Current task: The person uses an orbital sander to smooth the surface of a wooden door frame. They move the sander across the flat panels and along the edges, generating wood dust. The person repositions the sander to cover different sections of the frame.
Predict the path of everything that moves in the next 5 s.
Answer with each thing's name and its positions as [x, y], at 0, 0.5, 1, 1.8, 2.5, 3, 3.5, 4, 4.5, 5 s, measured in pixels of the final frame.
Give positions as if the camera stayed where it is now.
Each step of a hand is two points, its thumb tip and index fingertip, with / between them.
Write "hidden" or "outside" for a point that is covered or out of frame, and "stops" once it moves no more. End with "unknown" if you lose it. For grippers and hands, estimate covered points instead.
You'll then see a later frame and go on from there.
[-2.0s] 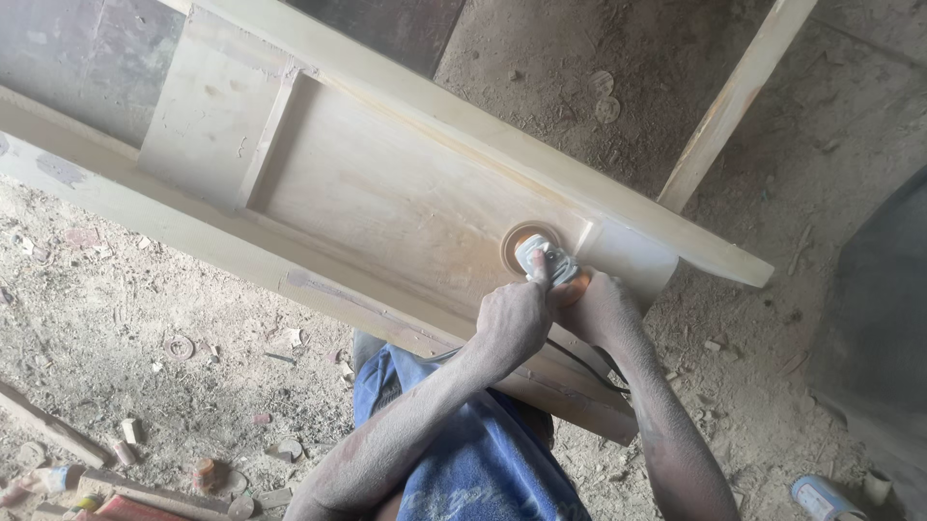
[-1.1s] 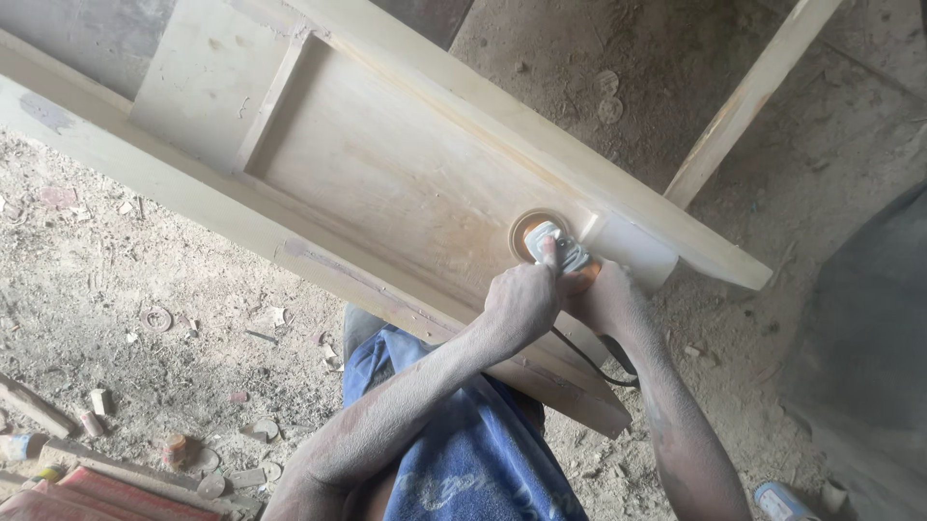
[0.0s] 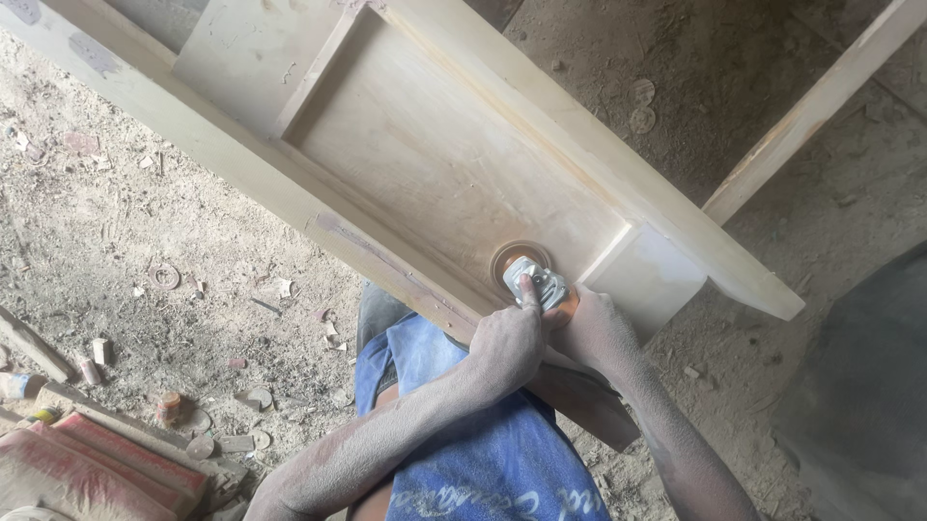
orange and silver corded disc sander: [547, 291] [517, 272] [494, 255] [435, 208] [367, 153] [403, 189] [500, 264] [486, 210] [428, 135] [390, 111]
left hand: [546, 317]/[516, 275] [516, 294]/[483, 256] [490, 276]/[463, 240] [440, 227]/[408, 192] [365, 168]/[339, 135] [388, 208]/[375, 175] [496, 293]/[471, 245] [491, 228]/[459, 192] [427, 151]/[401, 121] [391, 124]/[362, 98]
right hand: [540, 315]/[567, 306] [509, 296]/[543, 290] [493, 286]/[525, 277] [436, 239]/[467, 232] [366, 188]/[403, 179] [402, 211]/[437, 215] [491, 282]/[523, 281] [479, 233]/[509, 231] [416, 165]/[457, 168] [380, 144]/[420, 145]

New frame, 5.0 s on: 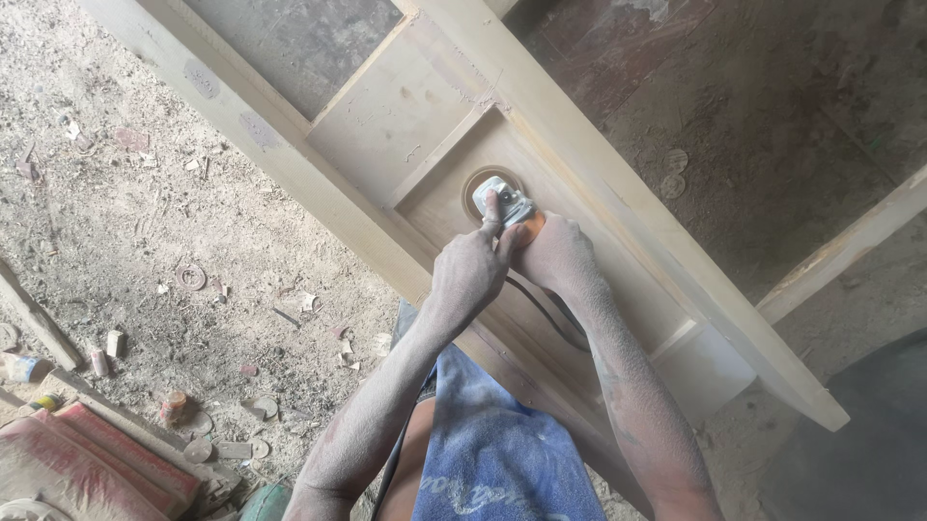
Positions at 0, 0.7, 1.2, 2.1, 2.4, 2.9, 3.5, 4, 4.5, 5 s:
orange and silver corded disc sander: [516, 213] [588, 304] [569, 266] [508, 210] [546, 261] [602, 326] [623, 325] [564, 250] [587, 288] [622, 343]
left hand: [520, 229]/[487, 194] [594, 326]/[560, 282] [575, 283]/[546, 240] [509, 223]/[478, 191] [550, 278]/[517, 238] [607, 348]/[575, 303] [635, 348]/[599, 298] [564, 270]/[540, 256] [596, 306]/[559, 261] [633, 368]/[591, 318]
right hand: [506, 242]/[534, 242] [580, 328]/[601, 326] [560, 290]/[582, 293] [495, 237]/[525, 241] [539, 282]/[561, 286] [591, 351]/[611, 351] [611, 347]/[626, 354] [558, 273]/[569, 291] [584, 312]/[604, 308] [614, 361]/[622, 356]

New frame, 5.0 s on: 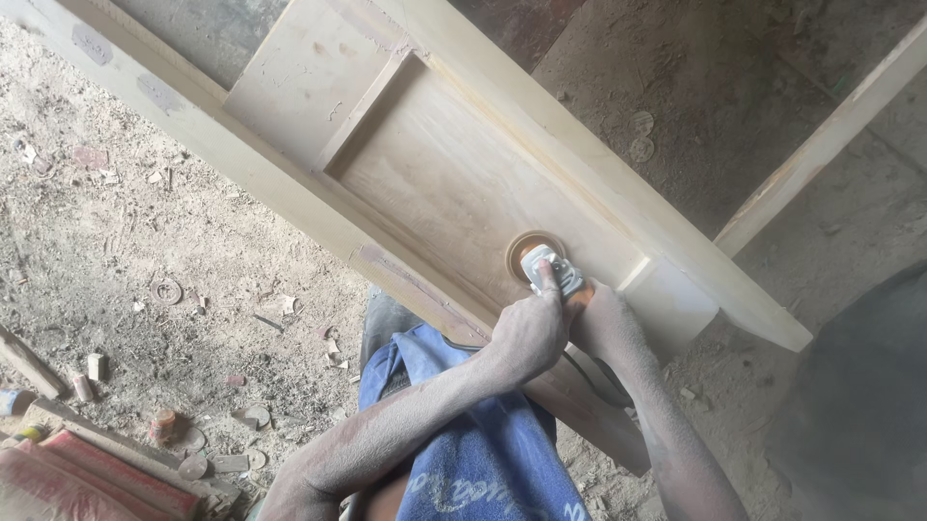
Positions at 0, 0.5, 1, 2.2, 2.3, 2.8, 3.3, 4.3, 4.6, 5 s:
orange and silver corded disc sander: [565, 282] [604, 306] [640, 292] [589, 334] [591, 335] [615, 311] [600, 329] [595, 337] [626, 299] [590, 332]
left hand: [576, 303]/[533, 261] [615, 334]/[574, 286] [650, 319]/[612, 270] [597, 360]/[551, 315] [597, 364]/[557, 316] [599, 457]/[581, 452] [622, 465]/[611, 450] [617, 457]/[590, 448] [616, 457]/[603, 440] [613, 451]/[597, 440]
right hand: [558, 300]/[570, 297] [594, 329]/[608, 320] [630, 323]/[647, 312] [587, 364]/[608, 346] [588, 359]/[609, 347] [613, 351]/[632, 326] [604, 367]/[622, 344] [595, 373]/[610, 349] [626, 340]/[644, 324] [596, 369]/[613, 338]

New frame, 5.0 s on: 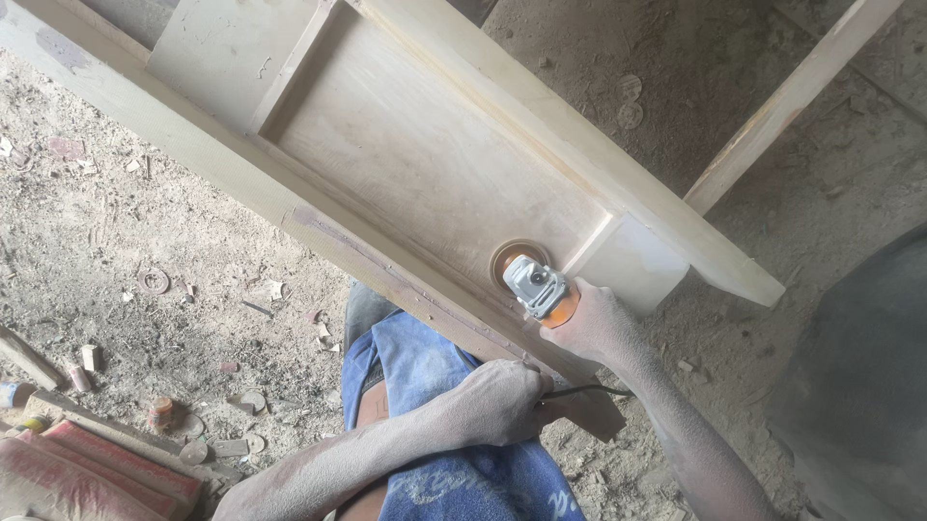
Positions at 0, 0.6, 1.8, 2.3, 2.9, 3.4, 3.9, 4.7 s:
orange and silver corded disc sander: [545, 294] [578, 244] [532, 244] [505, 239] [498, 223] [489, 197] [446, 211] [429, 183]
left hand: [558, 414]/[546, 404] [557, 416]/[540, 402] [551, 401]/[523, 400] [535, 395]/[518, 393] [521, 381]/[501, 385] [509, 374]/[488, 379] [497, 360]/[480, 367] [471, 349]/[454, 352]
right hand: [549, 332]/[570, 300] [568, 285]/[591, 258] [527, 284]/[551, 254] [506, 282]/[527, 252] [497, 268]/[519, 242] [486, 242]/[510, 216] [447, 256]/[474, 228] [427, 230]/[456, 203]

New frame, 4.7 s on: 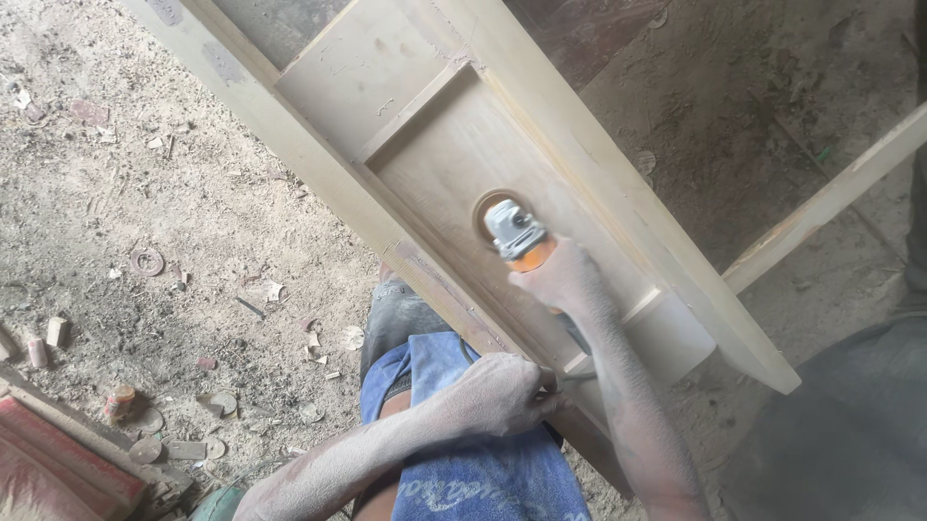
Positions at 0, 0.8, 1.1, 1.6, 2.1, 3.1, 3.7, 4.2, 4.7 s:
orange and silver corded disc sander: [521, 240] [525, 203] [476, 229] [511, 171] [480, 168] [310, 62] [349, 18] outside outside
left hand: [567, 404]/[540, 402] [559, 411]/[536, 411] [553, 400]/[535, 394] [550, 400]/[528, 395] [528, 382]/[505, 380] [304, 77]/[284, 69] [346, 29]/[321, 20] outside outside
right hand: [517, 282]/[539, 261] [513, 244]/[544, 228] [470, 266]/[499, 244] [502, 215]/[534, 194] [475, 210]/[502, 191] [299, 95]/[340, 88] [342, 47]/[379, 52] [360, 6]/[391, 11] outside

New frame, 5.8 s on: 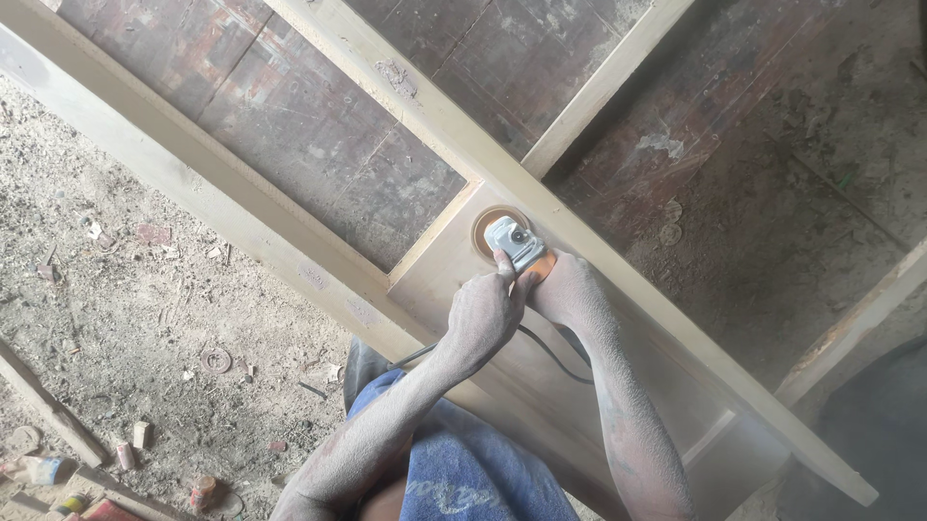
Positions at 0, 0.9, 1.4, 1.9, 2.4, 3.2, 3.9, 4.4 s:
orange and silver corded disc sander: [526, 253] [502, 298] [554, 292] [551, 299] [554, 301] [564, 294] stops
left hand: [531, 278]/[497, 254] [519, 327]/[477, 297] [558, 332]/[526, 285] [552, 332]/[525, 296] [556, 333]/[532, 296] [561, 330]/[546, 294] stops
right hand: [518, 280]/[539, 269] [505, 327]/[527, 313] [547, 330]/[568, 311] [544, 332]/[567, 313] [546, 338]/[567, 318] [558, 332]/[583, 309] stops

